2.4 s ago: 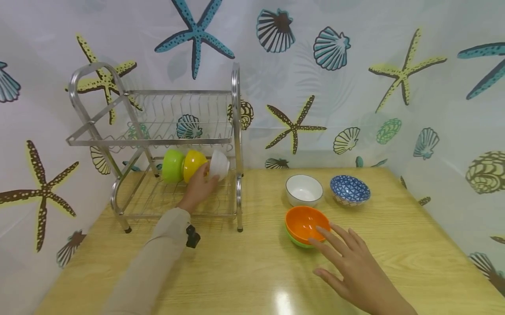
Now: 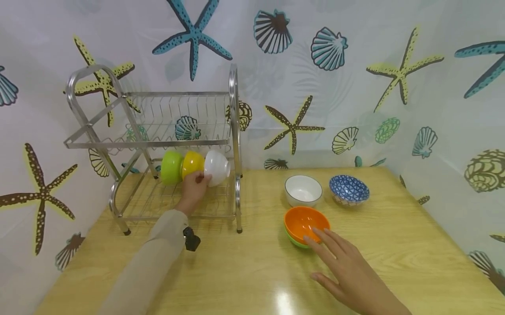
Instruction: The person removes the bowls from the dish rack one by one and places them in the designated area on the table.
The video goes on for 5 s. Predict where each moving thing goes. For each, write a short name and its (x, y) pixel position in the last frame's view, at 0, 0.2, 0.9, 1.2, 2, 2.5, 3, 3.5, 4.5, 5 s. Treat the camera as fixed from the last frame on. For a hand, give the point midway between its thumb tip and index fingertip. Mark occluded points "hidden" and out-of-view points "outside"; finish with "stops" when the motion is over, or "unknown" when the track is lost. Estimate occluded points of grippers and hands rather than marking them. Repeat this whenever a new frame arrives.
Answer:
plain white bowl: (216, 167) (216, 168) (207, 172) (203, 172) (201, 179) (202, 185) (208, 196) (238, 231) (274, 259) (282, 263)
left hand: (214, 174) (213, 175) (203, 180) (200, 182) (196, 189) (197, 197) (199, 208) (222, 237) (255, 266) (263, 269)
right hand: (307, 251) (306, 252) (308, 252) (307, 252) (304, 252) (302, 252) (302, 252) (301, 252) (295, 264) (294, 271)

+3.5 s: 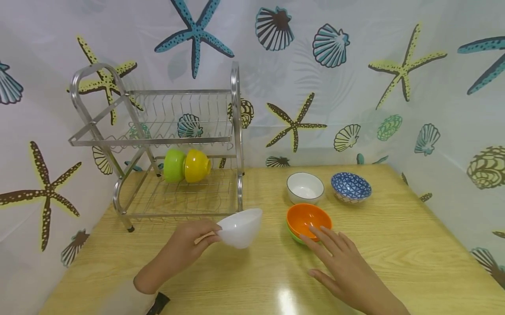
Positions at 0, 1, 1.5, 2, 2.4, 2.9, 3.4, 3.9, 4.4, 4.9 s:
plain white bowl: (241, 227) (276, 255) (284, 259) (288, 258) (289, 256) (292, 245) (308, 217) (311, 212) (309, 217) (309, 217)
left hand: (224, 234) (257, 263) (265, 266) (268, 265) (269, 264) (270, 249) (250, 224) (231, 214) (226, 214) (225, 215)
right hand: (303, 249) (297, 261) (296, 268) (303, 273) (306, 271) (307, 261) (319, 235) (318, 228) stops

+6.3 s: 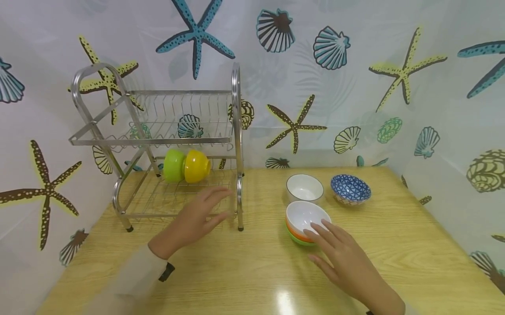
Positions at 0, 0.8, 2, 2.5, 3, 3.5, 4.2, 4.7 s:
left hand: (234, 201) (205, 167) (192, 165) (194, 169) stops

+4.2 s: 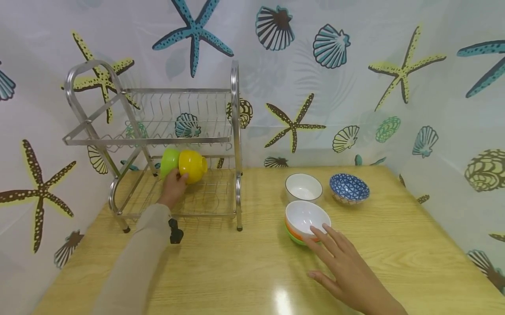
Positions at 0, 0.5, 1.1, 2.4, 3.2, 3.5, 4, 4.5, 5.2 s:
yellow bowl: (193, 166) (192, 166) (194, 167) (200, 173) (202, 178) (202, 181) (198, 184) (199, 189) (212, 198)
left hand: (190, 171) (191, 172) (192, 172) (197, 178) (198, 186) (198, 188) (193, 192) (194, 199) (201, 209)

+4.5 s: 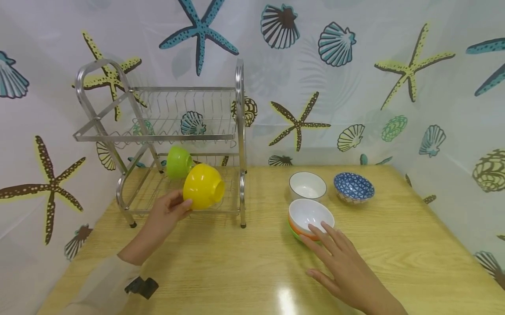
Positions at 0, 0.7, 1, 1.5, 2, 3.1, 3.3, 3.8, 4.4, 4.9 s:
yellow bowl: (204, 186) (216, 195) (227, 207) (243, 225) (260, 241) (274, 264) (274, 264) (274, 264) (303, 237) (338, 219)
left hand: (199, 196) (206, 205) (215, 216) (230, 236) (246, 252) (257, 274) (257, 274) (259, 271) (245, 239) (230, 227)
right hand: (303, 248) (302, 246) (302, 243) (301, 243) (298, 249) (290, 280) (291, 283) (291, 284) (318, 258) (347, 242)

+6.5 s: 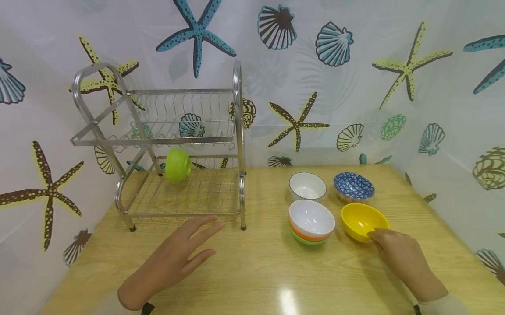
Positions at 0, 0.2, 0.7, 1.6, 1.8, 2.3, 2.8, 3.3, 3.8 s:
left hand: (223, 233) (223, 233) (224, 234) (226, 234) (228, 234) (237, 232) (228, 211) (200, 177) (182, 159)
right hand: (365, 236) (366, 237) (365, 240) (359, 234) (350, 233) (335, 240) (321, 243) (317, 244) (316, 246)

